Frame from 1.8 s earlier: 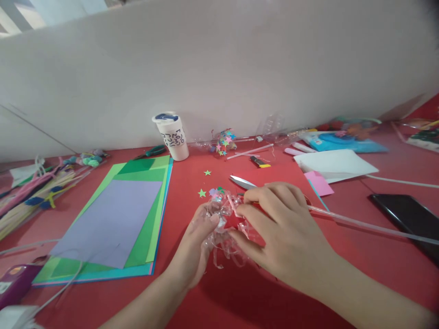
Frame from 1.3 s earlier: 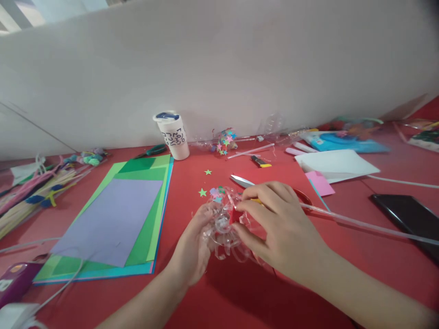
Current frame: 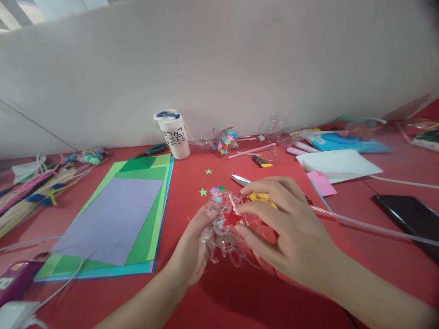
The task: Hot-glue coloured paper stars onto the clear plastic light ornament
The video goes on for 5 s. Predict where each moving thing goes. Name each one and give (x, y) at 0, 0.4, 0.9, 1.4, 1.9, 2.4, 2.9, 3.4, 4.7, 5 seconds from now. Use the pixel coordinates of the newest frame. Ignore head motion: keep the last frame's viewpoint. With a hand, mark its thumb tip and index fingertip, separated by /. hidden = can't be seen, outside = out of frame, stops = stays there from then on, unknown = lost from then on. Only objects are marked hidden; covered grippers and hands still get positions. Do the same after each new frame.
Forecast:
clear plastic light ornament: (222, 228) (220, 229) (222, 229) (224, 230) (225, 228) (221, 222) (220, 217) (219, 215) (229, 209) (231, 210)
left hand: (216, 209)/(221, 207) (215, 212)/(220, 207) (211, 206)/(223, 207) (205, 203)/(223, 206) (210, 206)/(228, 207) (205, 203)/(221, 205) (196, 199)/(216, 206) (200, 200)/(217, 203) (229, 223)/(231, 215) (232, 225)/(235, 215)
right hand: (242, 221)/(239, 215) (238, 223)/(234, 220) (240, 223)/(237, 211) (240, 218)/(238, 220) (238, 225)/(239, 234) (254, 215)/(248, 225) (241, 222)/(235, 232) (237, 233)/(232, 220) (248, 211)/(248, 213) (252, 209)/(250, 213)

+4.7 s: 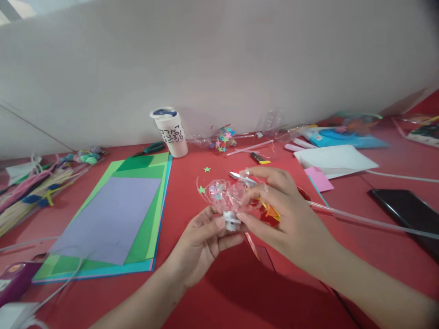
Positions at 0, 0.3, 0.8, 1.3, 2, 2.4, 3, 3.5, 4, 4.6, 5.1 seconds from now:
clear plastic light ornament: (227, 206) (229, 206) (228, 206) (222, 210) (221, 218) (222, 219) (223, 230) (227, 235) (222, 227) (221, 241) (221, 238)
left hand: (228, 220)/(229, 211) (230, 221)/(233, 211) (229, 225)/(228, 212) (226, 228)/(215, 209) (230, 237)/(207, 229) (230, 239)/(211, 209) (227, 241)/(219, 228) unknown
right hand: (246, 208)/(245, 209) (250, 205)/(248, 209) (247, 211)/(246, 210) (239, 216)/(258, 167) (235, 227)/(224, 204) (233, 228)/(226, 206) (232, 229)/(224, 207) (237, 236)/(231, 212) (234, 222)/(227, 202) (231, 226)/(232, 221) (255, 207)/(249, 212)

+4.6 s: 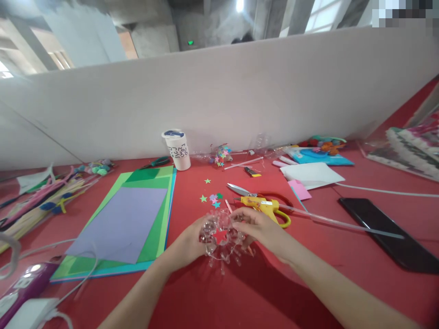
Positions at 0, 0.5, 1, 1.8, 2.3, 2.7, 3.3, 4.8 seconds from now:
clear plastic light ornament: (222, 238) (222, 238) (222, 238) (223, 243) (221, 245) (219, 244) (220, 248) (220, 248)
yellow hot glue gun: (265, 206) (265, 206) (265, 206) (265, 206) (265, 206) (265, 206) (265, 206) (256, 202)
left hand: (218, 245)/(225, 220) (200, 246)/(212, 220) (202, 228)/(209, 223) (209, 233)/(211, 228) (207, 228)/(211, 226) (207, 227)/(211, 225) (213, 230)/(214, 232) (207, 221)/(210, 234)
right hand: (230, 225)/(231, 222) (249, 210)/(245, 215) (245, 215)/(247, 227) (237, 235)/(235, 224) (245, 217)/(240, 216) (245, 204)/(245, 212) (250, 226)/(250, 236) (258, 211)/(255, 208)

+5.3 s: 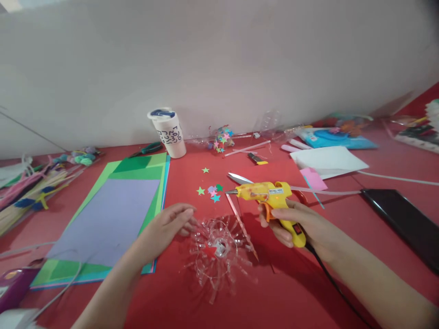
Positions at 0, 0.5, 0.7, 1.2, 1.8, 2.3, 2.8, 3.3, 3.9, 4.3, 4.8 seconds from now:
yellow hot glue gun: (273, 198) (288, 189) (284, 191) (280, 193) (278, 194) (278, 194) (279, 195) (279, 189) (263, 177) (264, 177) (270, 177)
small purple paper star: (211, 189) (211, 189) (211, 189) (211, 189) (211, 189) (211, 189) (214, 188) (216, 192) (238, 205) (240, 208) (238, 203)
left hand: (193, 208)/(196, 214) (208, 193)/(211, 196) (208, 194)/(213, 197) (201, 193)/(205, 194) (208, 209)/(210, 210) (207, 190)/(210, 191) (221, 185)/(220, 179) (216, 190)/(212, 185) (228, 204)/(234, 208) (236, 208)/(230, 206) (236, 204)/(231, 209)
right hand: (269, 212)/(263, 216) (275, 201)/(272, 199) (272, 202)/(269, 201) (267, 205)/(265, 207) (265, 206)/(262, 206) (266, 205)/(263, 206) (266, 206)/(263, 208) (263, 205)/(262, 200) (242, 206)/(243, 196) (239, 207)/(241, 195) (244, 195)/(242, 191)

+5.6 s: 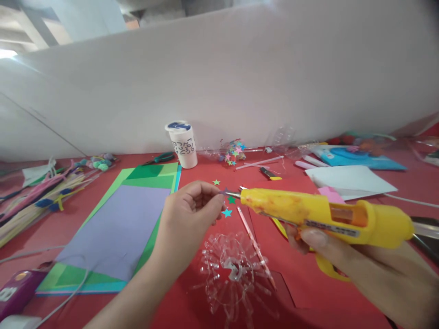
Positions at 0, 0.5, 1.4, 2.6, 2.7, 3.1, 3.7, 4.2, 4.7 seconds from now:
yellow hot glue gun: (324, 218) (324, 216) (324, 215) (323, 215) (323, 215) (321, 218) (278, 206) (266, 222) (266, 222)
small purple paper star: (226, 194) (224, 194) (225, 194) (226, 193) (225, 193) (225, 193) (228, 199) (249, 220) (257, 226)
left hand: (222, 197)/(222, 202) (223, 200)/(222, 204) (224, 198)/(223, 204) (224, 198)/(223, 206) (223, 198)/(223, 204) (224, 200)/(223, 205) (227, 202)/(226, 207) (245, 221)/(244, 227) (254, 225)/(254, 232)
right hand: (294, 227)/(286, 234) (293, 225)/(296, 239) (294, 222)/(306, 247) (292, 221)/(309, 251) (294, 222)/(311, 251) (285, 227)/(293, 239) (272, 212)/(286, 232) (263, 212)/(264, 218) (261, 220)/(264, 230)

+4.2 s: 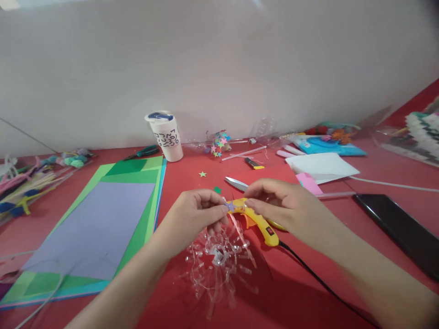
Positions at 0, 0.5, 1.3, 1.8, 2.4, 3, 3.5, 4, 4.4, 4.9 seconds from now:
clear plastic light ornament: (218, 258) (218, 258) (211, 256) (210, 260) (207, 257) (205, 262) (200, 263) (201, 264) stops
small purple paper star: (230, 207) (238, 211) (218, 247) (217, 249) (212, 246) (213, 244) (211, 244) (213, 244) (213, 240) (215, 240)
left hand: (227, 208)/(226, 214) (235, 211)/(235, 218) (210, 244)/(214, 254) (211, 249)/(216, 252) (208, 247)/(212, 248) (215, 244)/(213, 248) (215, 243)/(216, 252) stops
right hand: (244, 199)/(246, 204) (241, 206)/(245, 215) (232, 241)/(228, 249) (230, 243)/(230, 254) (235, 249)/(233, 259) (228, 236)/(228, 250) (227, 238)/(225, 248) (226, 238)/(225, 248) stops

